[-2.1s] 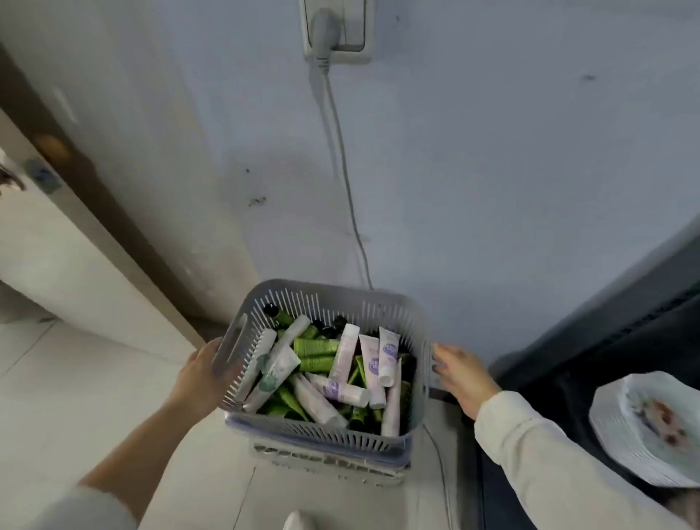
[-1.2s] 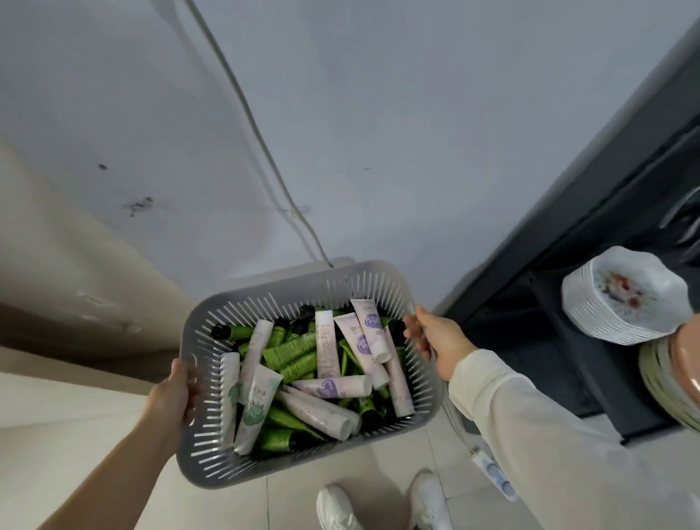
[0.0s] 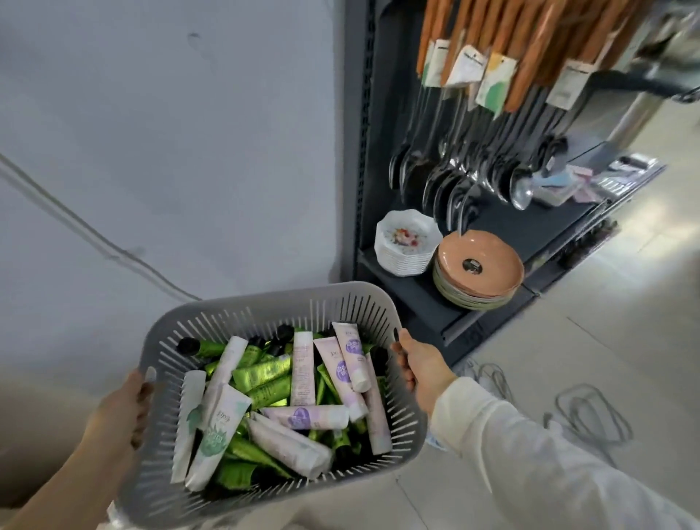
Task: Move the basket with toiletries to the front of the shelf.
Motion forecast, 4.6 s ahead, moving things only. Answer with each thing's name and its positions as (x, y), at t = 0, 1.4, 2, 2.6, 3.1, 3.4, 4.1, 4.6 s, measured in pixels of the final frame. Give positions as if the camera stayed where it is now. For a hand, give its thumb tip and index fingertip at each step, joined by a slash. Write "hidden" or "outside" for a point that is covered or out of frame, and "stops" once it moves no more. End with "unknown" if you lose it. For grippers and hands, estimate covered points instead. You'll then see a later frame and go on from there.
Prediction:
gray slotted plastic basket: (276, 402) outside outside outside outside outside outside outside
left hand: (137, 366)/(145, 394) (599, 373)/(608, 406) (690, 318)/(697, 347) outside outside outside outside outside
right hand: (403, 328)/(390, 349) outside outside outside outside outside outside outside

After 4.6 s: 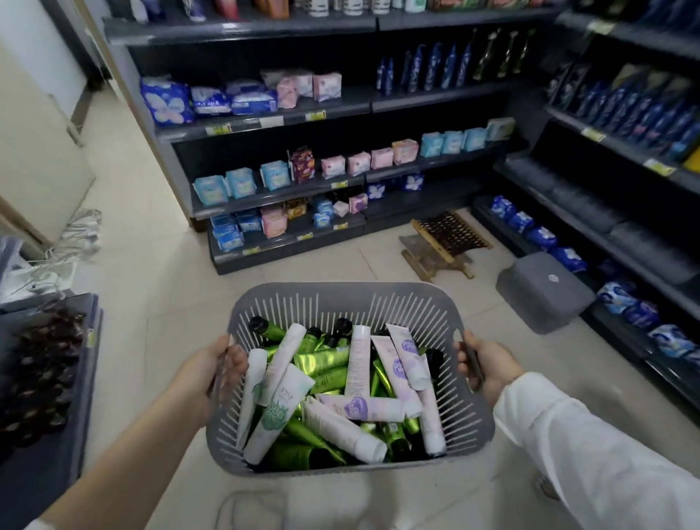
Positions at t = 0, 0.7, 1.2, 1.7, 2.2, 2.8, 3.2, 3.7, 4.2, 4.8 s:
gray slotted plastic basket: (349, 378) (437, 281) (469, 230) (520, 210) (571, 186) (612, 173) (653, 183) (678, 194) (671, 204) (604, 227)
left hand: (229, 334)/(237, 351) (369, 214)/(373, 220) (421, 160)/(423, 166) (483, 145)/(486, 150) (537, 129)/(540, 134) (598, 118)/(598, 121) (642, 127)/(640, 130) (672, 137)/(668, 142) (689, 150)/(680, 155) (653, 193)/(640, 195)
right hand: (464, 332)/(456, 349) (549, 269)/(538, 274) (572, 233)/(558, 233) (613, 212)/(604, 211) (666, 190)/(655, 187) (697, 185)/(685, 179) outside outside outside (617, 243)/(611, 232)

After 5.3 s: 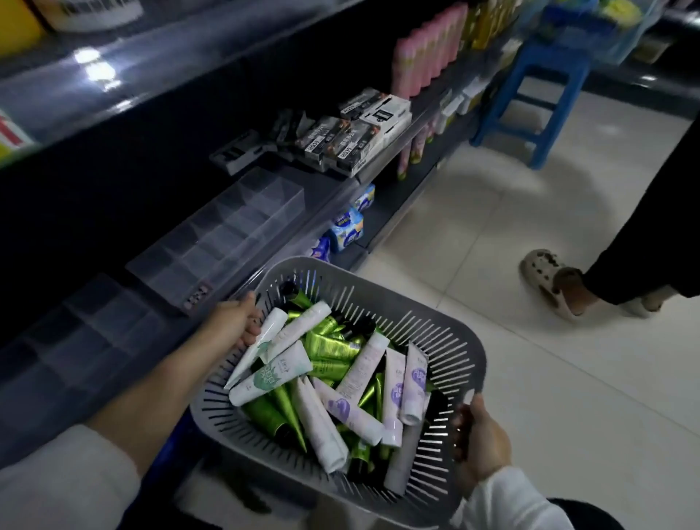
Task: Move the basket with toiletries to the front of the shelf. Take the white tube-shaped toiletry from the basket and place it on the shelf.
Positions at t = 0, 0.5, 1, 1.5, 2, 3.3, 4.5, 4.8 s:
gray slotted plastic basket: (341, 388) (328, 382) (335, 374) (344, 370) stops
white tube with purple label: (415, 384) (415, 384) (415, 384) (415, 384) (392, 385) (312, 318) (239, 313) (224, 299)
white tube with purple label: (347, 412) (347, 412) (347, 412) (347, 412) (347, 412) (347, 412) (330, 403) (332, 392)
left hand: (253, 292)/(260, 317) (244, 295)/(255, 319) (238, 309)/(236, 314) (201, 435)/(208, 407) (222, 418)/(221, 393) (257, 347)/(270, 349) (209, 322)/(199, 312) (195, 308)/(186, 299)
right hand: (474, 393)/(463, 414) (445, 389)/(432, 410) (442, 390)/(424, 407) (418, 448)/(414, 459) (371, 411)/(377, 381) (317, 362)/(298, 346) (317, 398)/(331, 383) (331, 393)/(335, 378)

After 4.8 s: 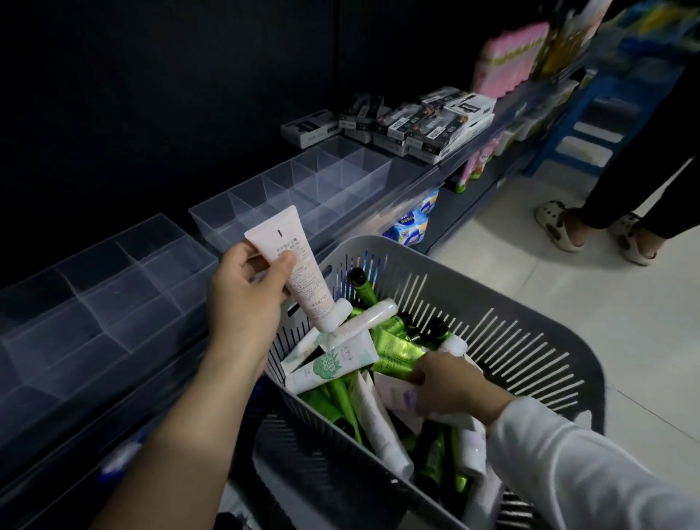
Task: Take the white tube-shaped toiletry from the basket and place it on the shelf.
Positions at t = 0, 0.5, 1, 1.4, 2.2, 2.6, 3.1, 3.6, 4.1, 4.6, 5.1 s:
white tube with purple label: (295, 268) (307, 252) (346, 256) (369, 250) (197, 159) (193, 170) (209, 199) stops
white tube with purple label: (416, 402) (404, 290) (412, 280) (420, 273) (313, 189) (266, 131) (256, 173) stops
left hand: (288, 251)/(280, 236) (298, 210)/(292, 205) (340, 207)/(327, 183) (341, 194)/(362, 201) (189, 126)/(158, 106) (192, 144)/(164, 124) (211, 177)/(188, 159) (208, 182)/(192, 168) (211, 181)/(195, 169) (192, 187)/(148, 165) (294, 318)/(285, 296)
right hand: (416, 402)/(417, 386) (399, 294)/(386, 286) (387, 276)/(394, 271) (384, 277)/(400, 266) (310, 191)/(302, 179) (267, 138)/(265, 119) (261, 178)/(250, 165) (259, 178)/(246, 159) (261, 182)/(248, 162) (298, 175)/(294, 148) (370, 307)/(366, 282)

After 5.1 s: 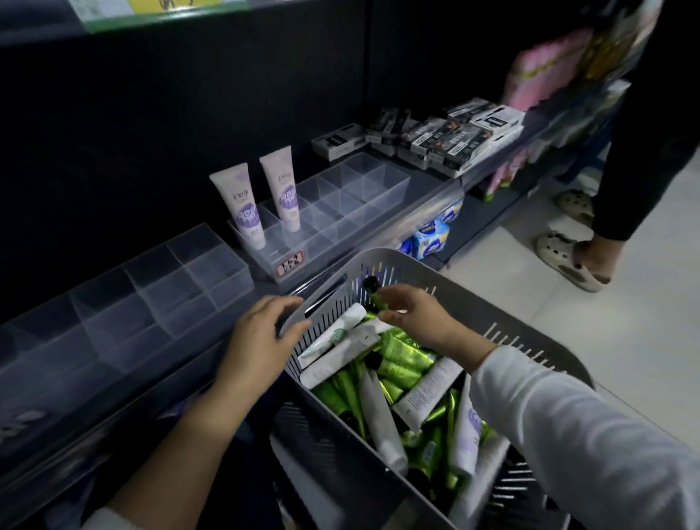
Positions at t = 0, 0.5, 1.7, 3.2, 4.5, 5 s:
white tube with purple label: (467, 428) (467, 428) (431, 342) (353, 277) (240, 179) (259, 218)
white tube with purple label: (429, 391) (429, 391) (429, 391) (417, 311) (332, 166) (314, 166)
left hand: (308, 321)/(302, 301) (398, 336)/(400, 316) (462, 366)/(446, 348) (393, 282)/(369, 280) (242, 167)/(243, 171) (261, 215)/(252, 215)
right hand: (377, 314)/(376, 291) (465, 356)/(456, 328) (466, 304)/(467, 313) (442, 319)/(415, 337) (336, 165)/(331, 151) (317, 163)/(312, 149)

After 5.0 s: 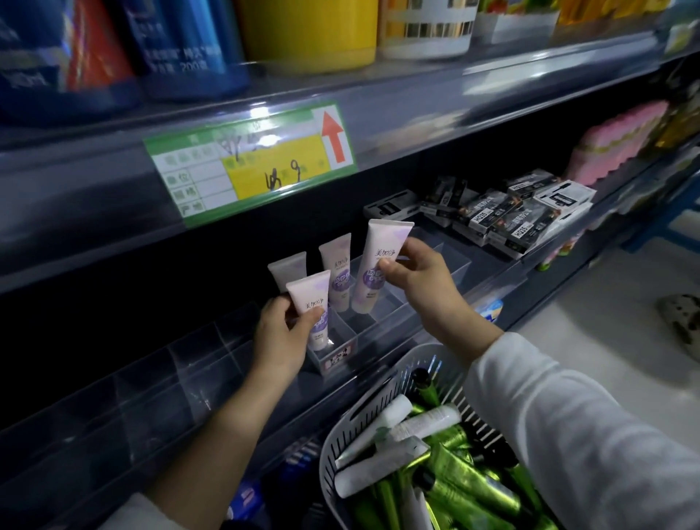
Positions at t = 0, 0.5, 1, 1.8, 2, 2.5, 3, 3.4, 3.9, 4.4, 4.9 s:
white tube with purple label: (378, 266) (370, 275) (358, 297) stops
white tube with purple label: outside outside outside outside outside outside outside (477, 493) (420, 368) (434, 239) (379, 236)
left hand: (315, 307)/(305, 304) (314, 320)/(298, 305) (314, 389)/(306, 368) (385, 440)/(381, 419) (408, 468)/(404, 447) (414, 478)/(405, 464) (430, 501)/(422, 483) outside/(445, 483) (403, 416)/(386, 370) (357, 353)/(357, 342) (338, 362)/(355, 344)
right hand: (380, 260)/(376, 244) (371, 272)/(366, 254) (361, 297)/(357, 280) (446, 416)/(441, 387) (507, 488)/(499, 457) outside outside (494, 444)/(494, 446) (391, 371)/(412, 354) (414, 243)/(433, 233) (368, 253)/(379, 237)

